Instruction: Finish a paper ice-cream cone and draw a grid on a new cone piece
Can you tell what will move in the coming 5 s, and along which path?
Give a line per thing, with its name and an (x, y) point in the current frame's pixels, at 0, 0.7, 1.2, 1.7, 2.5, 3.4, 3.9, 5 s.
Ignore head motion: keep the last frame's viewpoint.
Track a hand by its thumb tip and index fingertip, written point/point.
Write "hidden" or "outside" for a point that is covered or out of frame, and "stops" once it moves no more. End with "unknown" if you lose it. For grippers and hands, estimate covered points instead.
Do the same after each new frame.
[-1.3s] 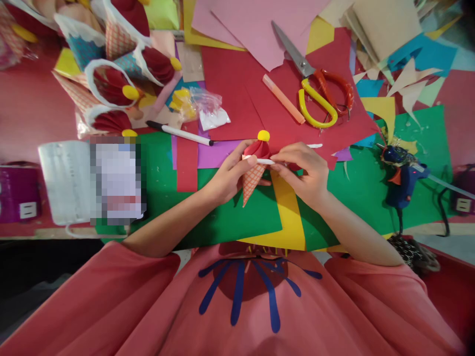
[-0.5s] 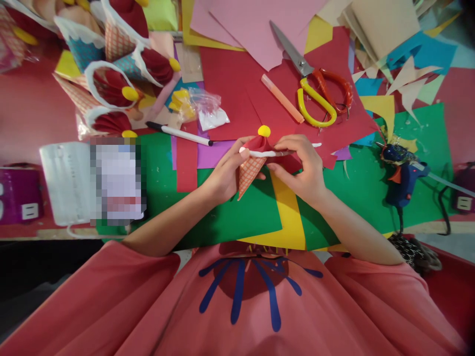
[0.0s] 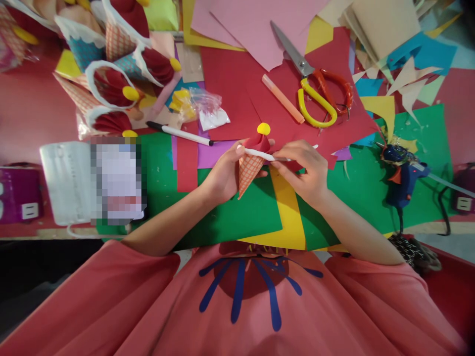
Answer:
white clay strip: (264, 156) (268, 162) (267, 161) (262, 161) (264, 165) (261, 164) (261, 176) (259, 184)
left hand: (249, 133)/(263, 135) (250, 148)/(267, 148) (249, 137)/(271, 148) (241, 130)/(264, 158) (243, 132)/(269, 150) (240, 129)/(266, 152) (244, 139)/(273, 147) (248, 142)/(260, 150)
right hand: (273, 162)/(270, 160) (265, 172)/(273, 158) (271, 164)/(275, 163) (269, 169)/(268, 166) (265, 172)/(276, 167) (271, 169)/(279, 169) (266, 178)/(279, 171) (276, 168)/(276, 168)

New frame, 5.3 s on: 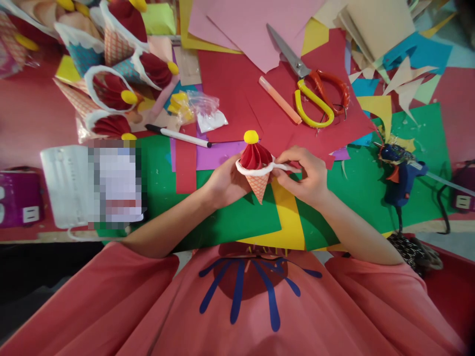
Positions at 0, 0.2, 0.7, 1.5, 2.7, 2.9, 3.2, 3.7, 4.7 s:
checkered paper ice-cream cone with red top: (255, 166) (258, 166) (263, 168) (262, 166) (269, 154) (266, 156) (264, 157) (264, 158) (261, 162)
white clay strip: (257, 172) (259, 171) (262, 165) (264, 164) (268, 158) (266, 153) (264, 156) stops
left hand: (252, 148)/(264, 155) (241, 140)/(244, 137) (272, 171)/(268, 161) (271, 178)/(268, 157) (218, 126)/(224, 123) (266, 166)/(261, 138) (259, 158)/(258, 140) (263, 163)/(259, 145) (258, 163)/(258, 154)
right hand: (273, 169)/(273, 167) (274, 167)/(274, 167) (270, 166)/(265, 164) (291, 147)/(279, 141) (265, 165)/(274, 143) (265, 161)/(273, 145) (273, 163)/(268, 143) (273, 163)/(265, 144) (256, 178)/(257, 153)

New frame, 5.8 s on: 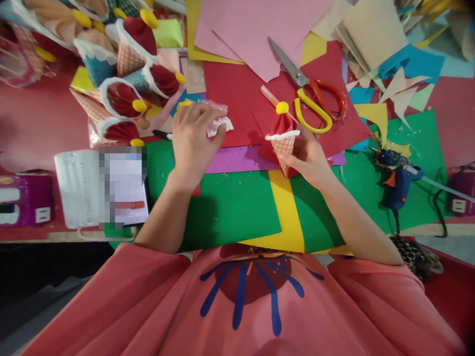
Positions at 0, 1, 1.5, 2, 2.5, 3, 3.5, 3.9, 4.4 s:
checkered paper ice-cream cone with red top: (283, 138) (290, 128) (290, 128) (290, 128) (290, 128) (290, 128) (290, 128) (290, 129) (277, 135)
white clay strip: (283, 135) (290, 125) (290, 125) (290, 125) (290, 125) (290, 125) (290, 125) (289, 124) (277, 134)
small zip bag of white clay: (217, 121) (258, 165) (257, 169) (260, 170) (262, 173) (264, 173) (260, 161) (230, 130) (230, 128)
small lump of white clay: hidden hidden (245, 140) (260, 158) (258, 157) (257, 157) (255, 156) (225, 128) (228, 123)
left hand: (231, 125)/(229, 118) (265, 163)/(257, 157) (253, 142)/(251, 134) (262, 159)/(258, 157) (265, 164)/(262, 162) (265, 169)/(261, 167) (257, 146)/(247, 143) (221, 119)/(212, 102) (266, 163)/(257, 123)
right hand: (276, 156)/(277, 129) (262, 168)/(266, 150) (265, 172)/(254, 163) (270, 167)/(261, 172) (269, 167)/(263, 172) (270, 165)/(266, 160) (260, 172)/(263, 143) (289, 145)/(301, 122) (273, 158)/(290, 123)

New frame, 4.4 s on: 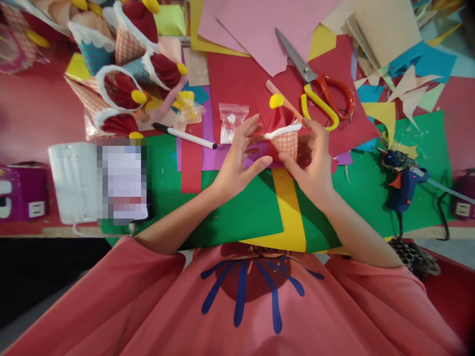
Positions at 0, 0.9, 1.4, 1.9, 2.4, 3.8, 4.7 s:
checkered paper ice-cream cone with red top: (283, 133) (269, 163) (270, 169) (276, 162) (277, 156) (277, 165) (279, 163)
white clay strip: (283, 131) (269, 158) (273, 165) (280, 151) (278, 151) (274, 159) (278, 158)
left hand: (270, 161)/(262, 119) (271, 159)/(269, 147) (269, 157)/(273, 151) (272, 160)/(267, 138) (277, 163)/(274, 143) (285, 174)/(279, 154) (285, 170)/(285, 176)
right hand: (278, 156)/(297, 120) (276, 164)/(278, 165) (274, 168)/(279, 172) (282, 160)/(288, 166) (286, 159)/(286, 155) (285, 159)/(288, 126) (283, 162)/(282, 128)

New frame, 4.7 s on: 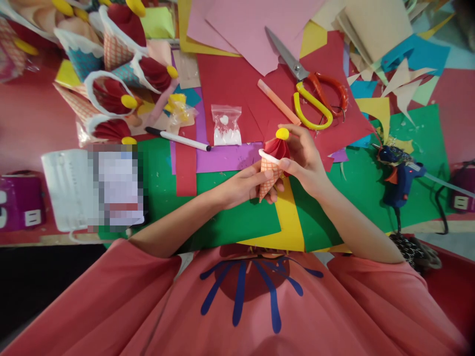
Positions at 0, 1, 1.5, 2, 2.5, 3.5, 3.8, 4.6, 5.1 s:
left hand: (278, 170)/(280, 176) (276, 167)/(277, 176) (274, 166)/(277, 176) (270, 163)/(276, 176) (276, 167)/(281, 173) (274, 162)/(279, 176) (270, 150)/(277, 167) (275, 157)/(277, 168) (277, 163)/(277, 171)
right hand: (276, 162)/(275, 127) (273, 165)/(270, 131) (291, 153)/(272, 131) (278, 156)/(270, 131) (286, 154)/(273, 130) (280, 157)/(278, 131) (291, 151)/(287, 120) (278, 162)/(275, 155) (273, 170)/(273, 160)

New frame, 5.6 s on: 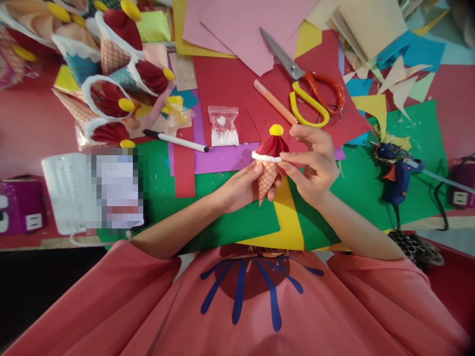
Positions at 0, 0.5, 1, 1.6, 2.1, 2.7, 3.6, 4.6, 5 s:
checkered paper ice-cream cone with red top: (269, 162) (266, 163) (262, 161) (262, 163) (266, 164) (267, 162) (262, 168) stops
white clay strip: (267, 158) (265, 159) (262, 158) (262, 157) (265, 161) (265, 158) (262, 165) (259, 168) (263, 163)
left hand: (266, 161)/(278, 174) (266, 162)/(279, 174) (265, 167)/(276, 170) (262, 166)/(274, 173) (265, 170)/(279, 176) (269, 166)/(277, 166) (258, 155)/(275, 170) (257, 158)/(271, 170) (262, 153)/(274, 168)
right hand: (279, 167)/(279, 156) (275, 170)/(276, 156) (278, 160)/(274, 150) (277, 167)/(282, 147) (274, 168)/(273, 155) (283, 159)/(278, 148) (270, 170)/(268, 164) (267, 170)/(268, 170) (274, 166)/(269, 168)

